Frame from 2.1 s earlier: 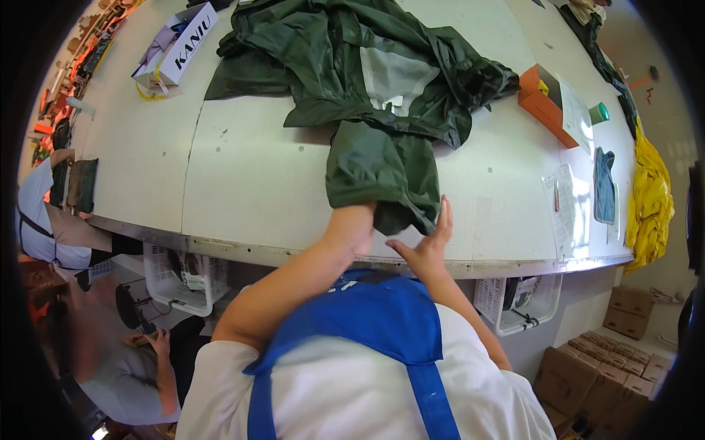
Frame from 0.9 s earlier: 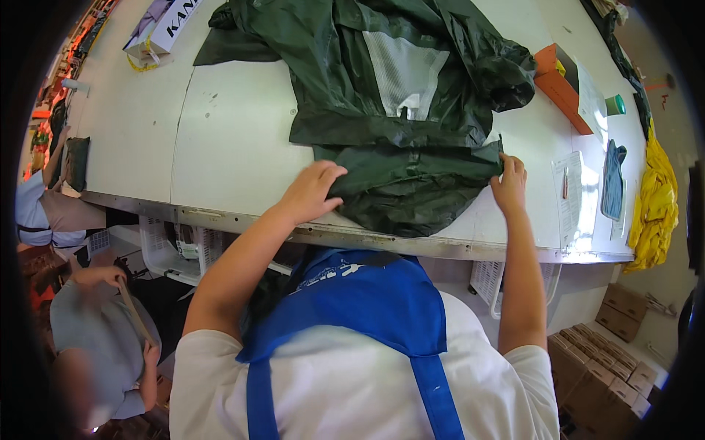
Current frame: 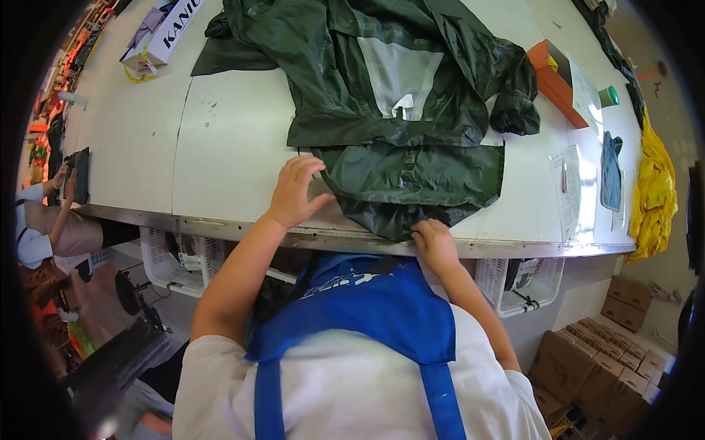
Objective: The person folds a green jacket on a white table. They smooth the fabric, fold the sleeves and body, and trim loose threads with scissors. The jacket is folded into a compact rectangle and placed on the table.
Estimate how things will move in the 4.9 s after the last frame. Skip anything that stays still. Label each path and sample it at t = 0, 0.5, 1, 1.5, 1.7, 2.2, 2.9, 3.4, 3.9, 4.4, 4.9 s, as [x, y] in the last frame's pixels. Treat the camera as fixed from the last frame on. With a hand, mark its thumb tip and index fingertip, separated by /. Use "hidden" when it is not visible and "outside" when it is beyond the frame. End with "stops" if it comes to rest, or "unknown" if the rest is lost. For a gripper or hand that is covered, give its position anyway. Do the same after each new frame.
dark green jacket: [391, 104] [383, 111] [389, 112] [381, 122] [380, 120] [374, 119] [380, 108] [389, 104] [383, 105] [379, 112] [385, 102]
left hand: [329, 188]/[324, 168] [293, 192]/[303, 187] [306, 168]/[310, 158] [377, 254]/[394, 216] [378, 254]/[394, 217] [375, 239]/[380, 204] [387, 197]/[391, 172] [386, 194]/[397, 165] [369, 167]/[359, 129] [358, 153]/[364, 142] [362, 146]/[354, 129]
right hand: [414, 238]/[416, 234] [448, 261]/[448, 259] [399, 252]/[397, 226] [461, 183]/[464, 180] [396, 168]/[392, 149] [372, 175]/[372, 161] [408, 131]/[400, 126] [462, 193]/[463, 177] [392, 197]/[392, 163] [416, 245]/[402, 220] [548, 185]/[551, 180]

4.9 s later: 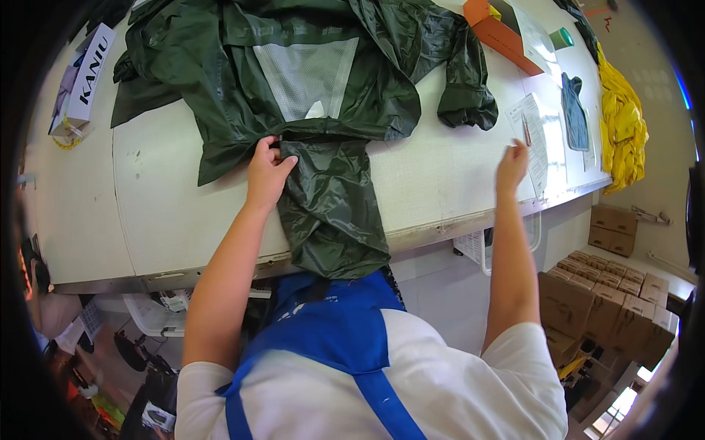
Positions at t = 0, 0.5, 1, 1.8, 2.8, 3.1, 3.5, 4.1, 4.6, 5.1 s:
dark green jacket: [308, 99] [299, 114] [303, 111] [300, 116] [304, 118] [304, 118] [305, 115] [310, 112] [303, 100] [296, 95]
small thread snips: [527, 130] [539, 129] [318, 174] [362, 134] [375, 164] [363, 189] [361, 183] [448, 173] stops
left hand: [293, 155]/[281, 138] [286, 165]/[284, 164] [298, 172]/[292, 168] [305, 193]/[306, 191] [318, 198]/[319, 198] [322, 200]/[323, 203] [320, 198]/[320, 199] [323, 192]/[303, 146] [335, 231]/[332, 201] [330, 227]/[330, 202]
right hand: [510, 148]/[513, 141] [533, 134]/[533, 133] [317, 173]/[306, 155] [350, 142]/[348, 145] [374, 174]/[371, 169] [366, 202]/[369, 179] [369, 185]/[371, 171] [376, 241]/[346, 229] [340, 177]/[357, 179] [325, 179]/[320, 165]

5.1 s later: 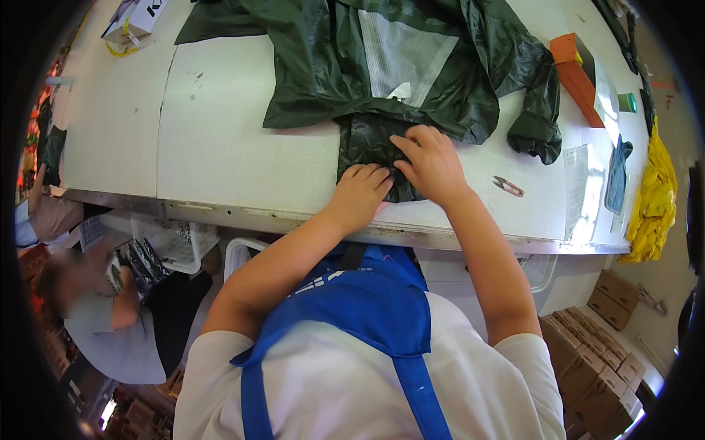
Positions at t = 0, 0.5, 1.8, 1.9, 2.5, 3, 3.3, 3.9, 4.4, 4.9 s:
dark green jacket: [393, 68] [396, 68] [397, 47] [398, 47] [398, 38] [385, 51] [393, 57] [398, 59] [397, 56] [436, 61]
left hand: [384, 205]/[392, 181] [384, 164]/[379, 155] [403, 120]/[398, 111] [403, 116]/[400, 108] [373, 96]/[388, 80] [365, 116]/[366, 105] [421, 154]/[427, 144] [432, 155]/[426, 150] [305, 114]/[297, 117] [503, 197]/[527, 128]
right hand: [401, 157]/[401, 142] [404, 184]/[402, 169] [435, 130]/[442, 125] [435, 128]/[442, 123] [442, 119]/[453, 114] [419, 134]/[428, 122] [454, 155]/[454, 130] [450, 162]/[451, 154] [489, 163]/[503, 134] [513, 193]/[521, 157]

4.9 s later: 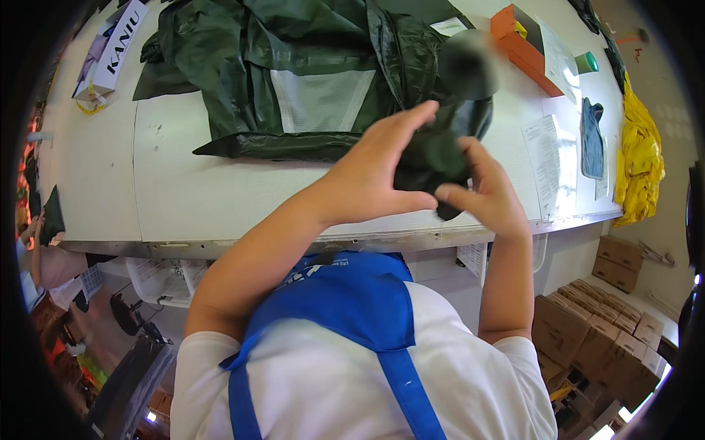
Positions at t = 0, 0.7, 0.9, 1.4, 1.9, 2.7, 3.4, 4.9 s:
small thread snips: [465, 185] [465, 185] [461, 190] [454, 200] [428, 206] [510, 246] [481, 192] [468, 211]
left hand: [426, 192]/[434, 116] [396, 209]/[417, 186] [398, 206]/[419, 183] [401, 205]/[424, 189] [398, 205]/[423, 190] [384, 213]/[412, 185] [409, 213]/[404, 194] [416, 232]/[414, 213]
right hand: [442, 185]/[446, 146] [481, 164]/[482, 140] [467, 198]/[466, 184] [461, 211]/[463, 178] [441, 218]/[440, 188] [461, 244]/[457, 243] [456, 194]/[458, 187] [453, 232]/[475, 197]

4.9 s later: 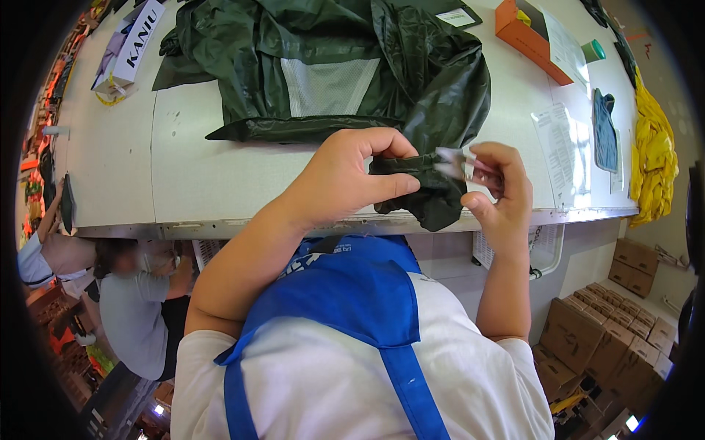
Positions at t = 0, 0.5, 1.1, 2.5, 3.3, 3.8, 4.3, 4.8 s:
dark green jacket: [336, 73] [337, 73] [335, 71] [326, 63] [327, 62] [343, 82] [365, 81] [361, 87]
small thread snips: [465, 167] [462, 175] [464, 217] hidden [378, 151] [462, 129] [384, 172] [345, 194]
left hand: [413, 190]/[411, 172] [416, 196]/[418, 176] [382, 186]/[381, 195] [233, 112]/[204, 108] [255, 131]/[248, 110] [264, 119]/[261, 134] [268, 130]/[239, 114] [239, 129]/[242, 124]
right hand: [452, 192]/[472, 155] [445, 196]/[465, 162] [432, 203]/[444, 190] [636, 175]/[628, 161] [357, 168]/[336, 164] [436, 142]/[412, 131] [539, 199]/[538, 193] [358, 191]/[342, 173]

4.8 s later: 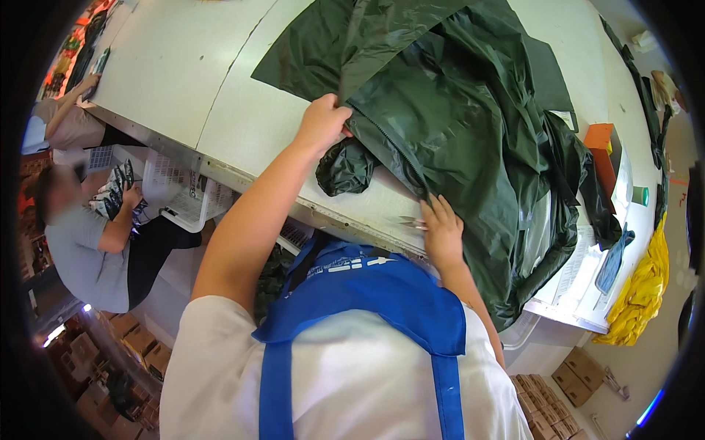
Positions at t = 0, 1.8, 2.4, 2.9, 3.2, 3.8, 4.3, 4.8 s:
dark green jacket: [457, 126] [473, 144] [479, 144] [473, 147] [475, 151] [477, 150] [478, 152] [476, 156]
small thread snips: [415, 223] hidden [476, 252] [484, 268] [454, 256] [479, 227] [473, 262] [450, 265]
left hand: [351, 111]/[350, 106] [387, 235]/[397, 194] [396, 240]/[411, 234] [394, 246]/[401, 264] [400, 257]/[395, 267] [407, 242]/[408, 208] [401, 241]/[410, 215] [408, 249]/[421, 231]
right hand: [427, 225]/[422, 204] [450, 222]/[432, 199] [445, 242]/[453, 238] [467, 289]/[470, 233] [439, 276]/[452, 245] [452, 237]/[457, 232] [456, 281]/[486, 242] [446, 280]/[469, 253]

